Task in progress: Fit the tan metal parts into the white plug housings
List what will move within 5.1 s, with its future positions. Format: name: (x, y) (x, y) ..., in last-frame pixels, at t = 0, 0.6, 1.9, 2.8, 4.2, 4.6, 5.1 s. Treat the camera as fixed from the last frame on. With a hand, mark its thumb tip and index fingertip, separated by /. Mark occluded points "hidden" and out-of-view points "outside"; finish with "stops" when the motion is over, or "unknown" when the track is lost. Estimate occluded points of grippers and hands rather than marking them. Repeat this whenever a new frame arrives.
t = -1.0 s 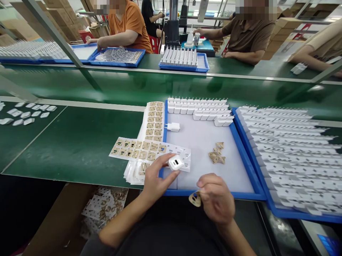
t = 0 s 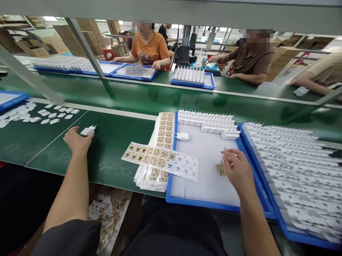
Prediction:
white USB plug housing: (105, 131) (88, 134) (88, 134) (88, 134) hidden hidden hidden
white USB plug housing: (183, 137) (183, 137) (188, 136) (192, 174) (193, 179) stops
backing sheet of tan parts: (160, 159) (161, 164) (168, 164) stops
tan square part: hidden (172, 159) (199, 170) (204, 197) (195, 179) (194, 179) (192, 180)
right hand: (224, 157)/(219, 154) (179, 156)/(180, 158) (205, 174)/(203, 176) (207, 183)/(207, 184) (201, 173)/(202, 174) (198, 174)/(200, 174) (196, 173)/(198, 173)

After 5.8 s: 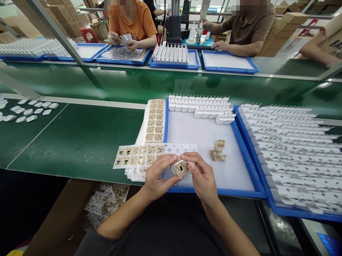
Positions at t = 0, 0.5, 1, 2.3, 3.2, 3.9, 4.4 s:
white USB plug housing: (180, 168) (180, 170) (181, 173) (182, 171) (186, 175) stops
tan square part: (181, 169) (180, 172) (182, 176) (182, 174) (187, 179) stops
left hand: (181, 174)/(177, 157) (179, 176)/(173, 167) (180, 177)/(177, 174) (181, 176)/(176, 170) (183, 182)/(182, 181) stops
right hand: (185, 164)/(181, 158) (184, 163)/(183, 162) (185, 166)/(183, 165) (186, 164)/(182, 160) (191, 169)/(188, 169) (189, 169)/(189, 170) (191, 171)/(189, 167)

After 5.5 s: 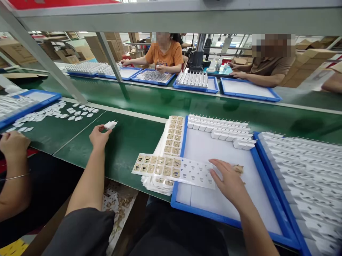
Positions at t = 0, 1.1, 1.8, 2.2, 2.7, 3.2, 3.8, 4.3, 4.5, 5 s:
bunch of white plug housings: (197, 123) (197, 123) (197, 123) (197, 123) (197, 123) (202, 126) (199, 133) (202, 163) (198, 161) (198, 154)
backing sheet of tan parts: (174, 169) (176, 176) (187, 175) stops
tan square part: (177, 163) (182, 166) (207, 186) (218, 196) (215, 198) (217, 198) (216, 196) (215, 196) (215, 196) (210, 207)
left hand: (112, 130)/(107, 128) (183, 167)/(183, 161) (182, 155)/(183, 152) (194, 160)/(195, 157) (188, 155)/(189, 154) (202, 133)/(208, 115) (202, 141)/(204, 130) (201, 173)/(214, 155) (202, 172)/(213, 165) (201, 192)/(194, 171)
right hand: (211, 169)/(209, 162) (185, 169)/(181, 167) (215, 186)/(212, 187) (229, 200)/(224, 200) (223, 198)/(219, 202) (226, 201)/(221, 202) (225, 202)/(220, 202) (224, 202)/(219, 201) (224, 201)/(220, 201) (221, 201)/(218, 204)

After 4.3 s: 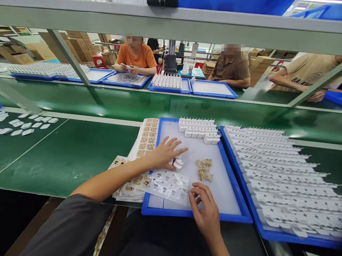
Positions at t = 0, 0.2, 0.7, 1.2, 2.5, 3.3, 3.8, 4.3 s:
white USB plug housing: hidden hidden (164, 179) (158, 185) (165, 188) (163, 187) (163, 186) (166, 189)
bunch of white plug housings: (175, 161) (171, 160) (167, 153) stops
tan square part: (186, 191) (186, 190) (175, 203) (164, 210) (168, 189) (162, 189) (163, 188) (166, 192)
left hand: (175, 171)/(185, 152) (176, 170)/(184, 161) (166, 190)/(162, 171) (164, 196)/(156, 180) (165, 197)/(165, 181) (163, 195)/(162, 181) (164, 194)/(158, 185) (167, 195)/(163, 186)
right hand: (193, 194)/(189, 194) (193, 194)/(189, 194) (184, 195)/(183, 198) (169, 197)/(170, 201) (173, 182)/(173, 183) (166, 184)/(172, 173) (169, 183)/(165, 178) (167, 183)/(166, 183)

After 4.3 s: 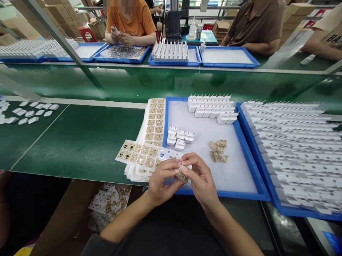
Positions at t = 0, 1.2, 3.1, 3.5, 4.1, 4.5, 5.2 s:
white USB plug housing: (183, 174) (187, 175) (80, 127) (78, 127) (56, 126) hidden hidden
backing sheet of tan parts: (154, 156) (154, 156) (154, 156) (153, 160) (155, 168) (158, 169) (148, 169)
tan square part: hidden hidden hidden hidden hidden (166, 169) (187, 166)
left hand: (184, 179)/(181, 172) (185, 181)/(184, 180) (89, 127)/(77, 128) (95, 122)/(78, 118) (166, 165)/(165, 158) (167, 166)/(167, 156) (179, 148)/(184, 144)
right hand: (183, 167)/(183, 168) (188, 170)/(186, 171) (180, 160)/(177, 152) (177, 161)/(177, 154) (175, 168)/(169, 165) (170, 170)/(164, 172) (194, 166)/(193, 166)

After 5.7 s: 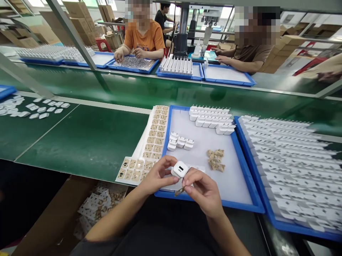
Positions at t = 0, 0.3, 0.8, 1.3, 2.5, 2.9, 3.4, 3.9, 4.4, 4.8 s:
tan square part: (180, 191) (177, 193) (183, 175) (182, 175) (190, 178) (185, 174) (185, 174) (184, 174) (182, 175) (180, 172)
left hand: (179, 180)/(178, 165) (177, 177)/(176, 161) (180, 182)/(182, 166) (180, 182)/(182, 166) (181, 179)/(182, 163) (182, 182)/(185, 166) (182, 182)/(185, 166) (182, 183)/(185, 166) (182, 182)/(185, 167) (179, 179)/(179, 165)
right hand: (186, 185)/(185, 187) (184, 184)/(184, 185) (189, 170)/(189, 171) (188, 170)/(188, 170) (195, 175)/(198, 178) (189, 167)/(192, 169) (188, 168)/(192, 169) (187, 168)/(191, 170) (186, 169)/(188, 171) (177, 179)/(178, 163)

